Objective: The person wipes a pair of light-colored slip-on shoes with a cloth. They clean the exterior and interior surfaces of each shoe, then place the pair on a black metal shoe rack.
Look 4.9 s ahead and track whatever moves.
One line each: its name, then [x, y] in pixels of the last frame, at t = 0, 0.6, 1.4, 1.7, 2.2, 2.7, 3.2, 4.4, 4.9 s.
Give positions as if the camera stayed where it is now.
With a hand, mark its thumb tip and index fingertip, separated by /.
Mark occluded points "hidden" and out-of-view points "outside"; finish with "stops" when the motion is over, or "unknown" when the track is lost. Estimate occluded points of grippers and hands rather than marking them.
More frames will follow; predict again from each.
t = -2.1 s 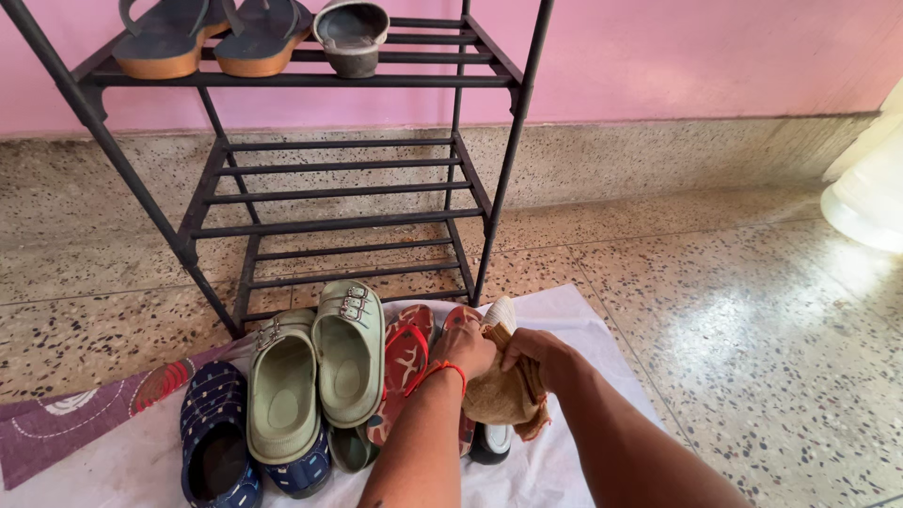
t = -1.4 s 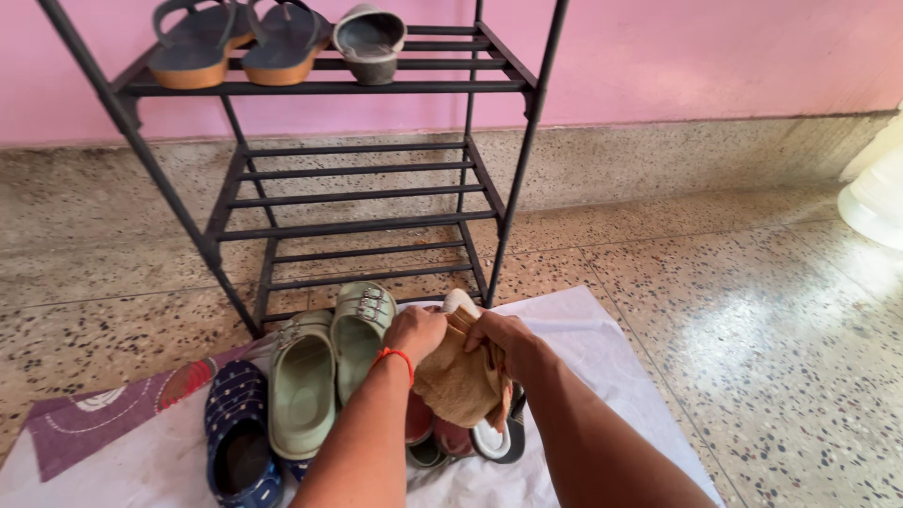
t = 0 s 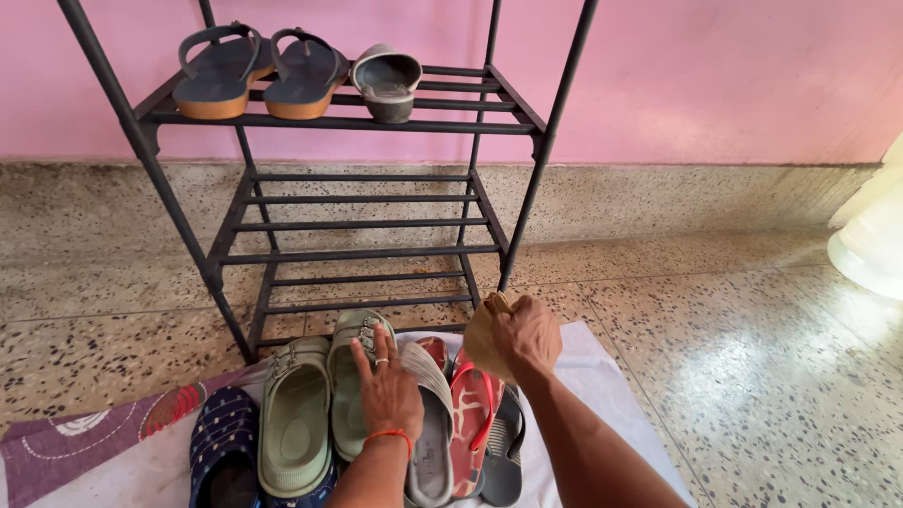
light grey slip-on shoe: [429, 421] [406, 367] [329, 367] [367, 377] [336, 381] [353, 369] [332, 368] [319, 353] [325, 375]
tan cleaning cloth: [487, 337] [458, 339] [352, 329] [374, 283] [291, 323] [351, 280] [308, 329] [391, 288] [321, 325]
left hand: [402, 382]/[399, 349] [377, 327]/[384, 320] [306, 327]/[292, 309] [336, 320]/[336, 306] [318, 306]/[313, 316] [327, 313]/[345, 286] [323, 290]/[328, 303] [289, 318]/[302, 287] [327, 308]/[348, 297]
right hand: [505, 314]/[516, 317] [448, 326]/[454, 309] [337, 345]/[345, 321] [366, 296]/[381, 278] [312, 383]/[288, 322] [336, 278]/[342, 260] [329, 367]/[302, 323] [396, 250]/[393, 254] [333, 318]/[309, 287]

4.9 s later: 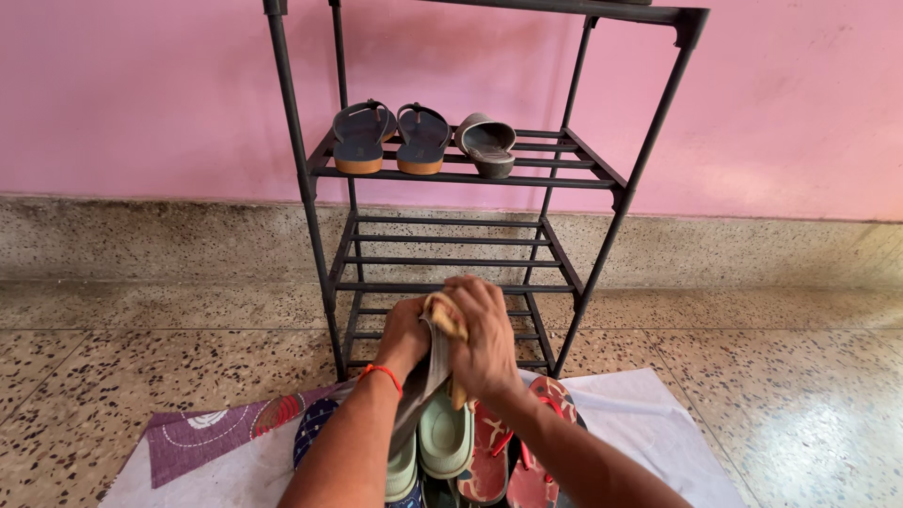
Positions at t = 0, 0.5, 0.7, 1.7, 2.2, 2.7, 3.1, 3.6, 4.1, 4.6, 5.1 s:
light grey slip-on shoe: [427, 374] [417, 371] [421, 371] [428, 367] [440, 347] [451, 367] [456, 351] [485, 341] [459, 321] [463, 326] [457, 329]
tan cleaning cloth: [449, 327] [423, 348] [429, 348] [446, 334] [519, 306] [475, 313] [500, 325] [552, 315] [506, 293] [503, 308] [499, 308]
left hand: [431, 319]/[446, 311] [410, 306]/[429, 306] [432, 303]/[448, 306] [433, 309]/[446, 304] [450, 303]/[454, 301] [430, 322]/[447, 305] [434, 301]/[451, 294] [470, 327]/[458, 333] [442, 298]/[441, 272] [451, 308]/[448, 283] [448, 307]/[451, 281]
right hand: [458, 323]/[439, 299] [429, 387]/[412, 329] [443, 370]/[415, 315] [453, 352]/[436, 308] [516, 282]/[522, 278] [479, 313]/[468, 295] [483, 297]/[491, 297] [537, 292]/[538, 289] [509, 317]/[502, 275] [513, 316]/[503, 276] [508, 316]/[502, 283]

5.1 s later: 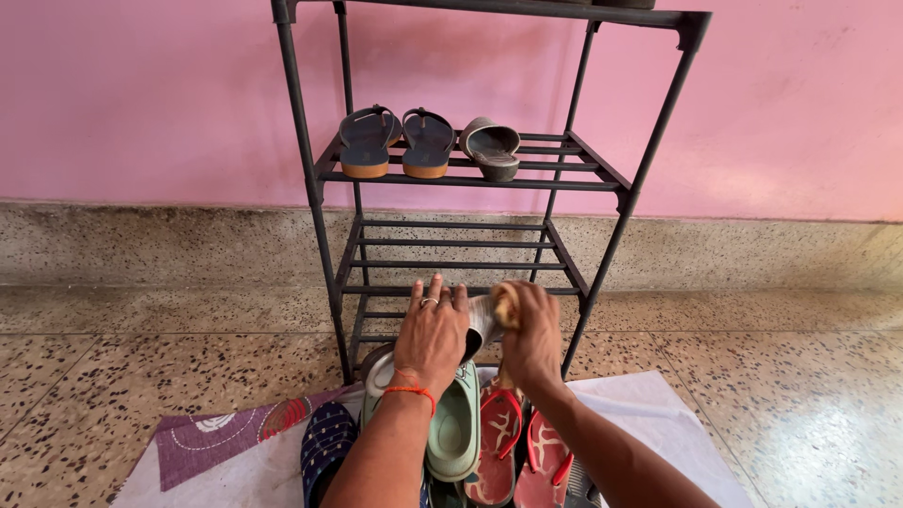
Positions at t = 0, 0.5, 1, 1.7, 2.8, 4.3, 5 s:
light grey slip-on shoe: [463, 332] [460, 337] [450, 317] [457, 294] [414, 288] [468, 317] [458, 318]
tan cleaning cloth: [505, 310] [531, 338] [529, 350] [521, 347] [487, 366] [503, 353] [507, 332]
left hand: [454, 309]/[457, 283] [451, 302]/[455, 280] [438, 300]/[423, 271] [488, 309]/[462, 301] [448, 295]/[431, 293] [501, 284]/[479, 299] [451, 277]/[387, 245]
right hand: [514, 318]/[507, 286] [508, 307]/[521, 306] [506, 323]/[518, 315] [513, 315]/[524, 318] [463, 343]/[476, 328] [496, 295]/[472, 300] [475, 312]/[468, 297]

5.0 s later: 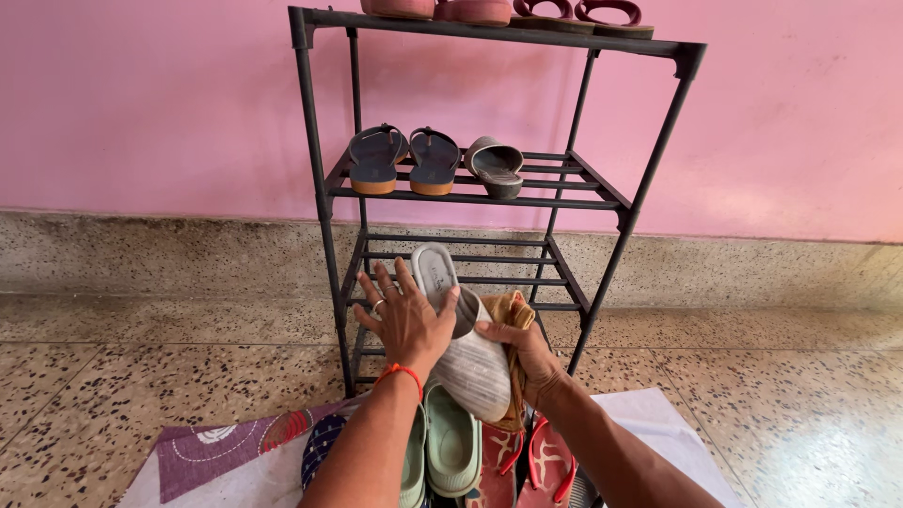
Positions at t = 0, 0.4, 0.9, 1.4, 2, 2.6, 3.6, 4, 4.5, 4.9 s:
light grey slip-on shoe: [463, 332] [452, 337] [450, 340] [471, 314] [473, 319] [454, 309] [451, 309] [431, 306] [450, 305] [461, 309]
tan cleaning cloth: [511, 346] [497, 354] [491, 361] [512, 346] [506, 354] [511, 323] [479, 352] [456, 373] [471, 383] [474, 372]
left hand: [456, 291]/[394, 258] [475, 302]/[390, 278] [467, 297]/[420, 252] [497, 320]/[458, 319] [501, 330]/[465, 323] [475, 300]/[462, 306] [473, 286]/[456, 317] [457, 281]/[441, 319] [471, 298]/[457, 307] [472, 313]/[465, 311]
right hand: [480, 326]/[473, 311] [464, 344]/[462, 317] [467, 343]/[463, 320] [501, 318]/[483, 314] [504, 323]/[489, 317] [515, 297]/[517, 288] [482, 325]/[479, 301] [465, 351]/[463, 329] [482, 316]/[467, 322] [492, 311]/[480, 320]

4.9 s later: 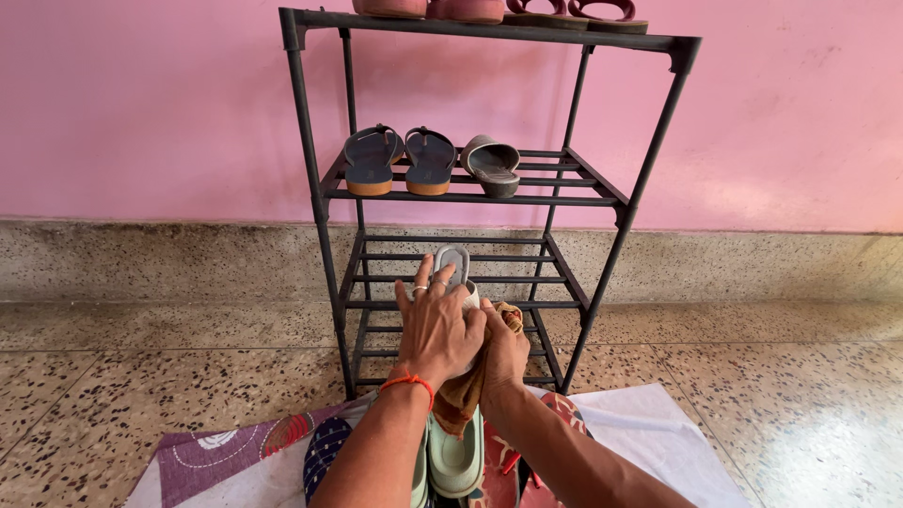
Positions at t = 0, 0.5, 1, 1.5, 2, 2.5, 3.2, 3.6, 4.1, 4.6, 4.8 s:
light grey slip-on shoe: [459, 308] [466, 293] [459, 284] [468, 282] [452, 275] [434, 273] [457, 280] [428, 278] [479, 292] [479, 309] [482, 318]
tan cleaning cloth: [473, 370] [479, 357] [477, 322] [491, 303] [466, 345] [451, 332] [478, 304] [440, 379] [492, 359] [498, 367] [503, 368]
left hand: [469, 311]/[462, 309] [475, 318]/[471, 297] [455, 304]/[458, 295] [476, 296]/[474, 297] [452, 276]/[454, 287] [437, 267]/[441, 272] [463, 276]/[464, 278] [430, 276]/[426, 271] [481, 308]/[470, 312] [466, 327]/[438, 261] [467, 321]/[452, 265]
right hand: [489, 308]/[477, 318] [505, 299]/[493, 303] [477, 333]/[475, 290] [499, 292]/[495, 263] [470, 349]/[461, 307] [460, 337]/[455, 291] [483, 300]/[477, 267] [432, 376]/[430, 361] [502, 292]/[503, 308] [499, 313]/[501, 312] [502, 315]/[505, 312]

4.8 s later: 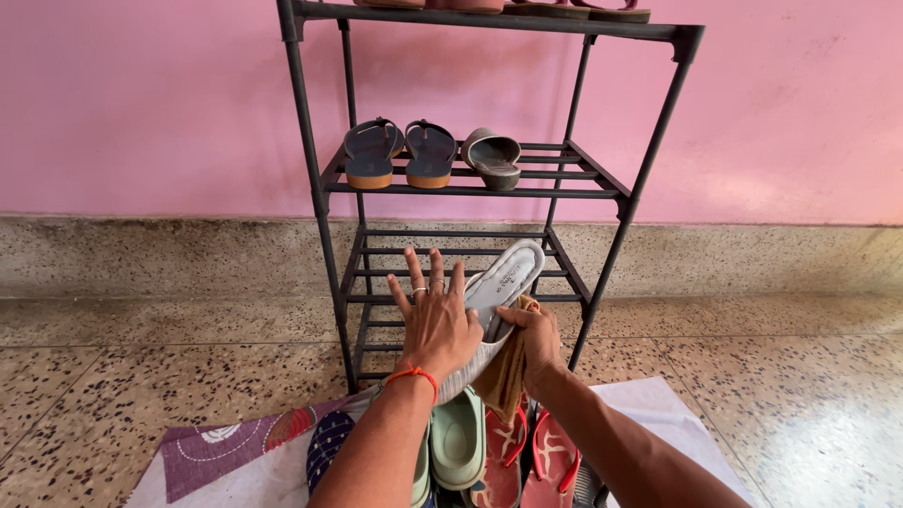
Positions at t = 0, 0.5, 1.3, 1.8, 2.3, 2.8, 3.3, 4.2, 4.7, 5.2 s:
light grey slip-on shoe: [484, 313] [470, 317] [417, 338] [435, 339] [433, 336] [445, 335] [449, 333] [431, 344] [447, 336] [436, 347]
tan cleaning cloth: [505, 364] [486, 379] [521, 365] [479, 321] [484, 330] [501, 308] [505, 308] [449, 328] [495, 317] [456, 338]
left hand: [468, 317]/[453, 261] [438, 319]/[457, 277] [411, 327]/[418, 301] [430, 324]/[442, 290] [429, 316]/[446, 284] [433, 320]/[450, 281] [426, 329]/[450, 291] [421, 327]/[445, 289] [429, 326]/[451, 290] [425, 331]/[449, 296]
right hand: [503, 310]/[506, 307] [490, 324]/[486, 315] [519, 315]/[535, 316] [478, 347]/[446, 317] [469, 363]/[436, 333] [497, 332]/[467, 302] [515, 318]/[496, 290] [470, 352]/[434, 326] [498, 322]/[483, 306] [462, 350]/[436, 330]

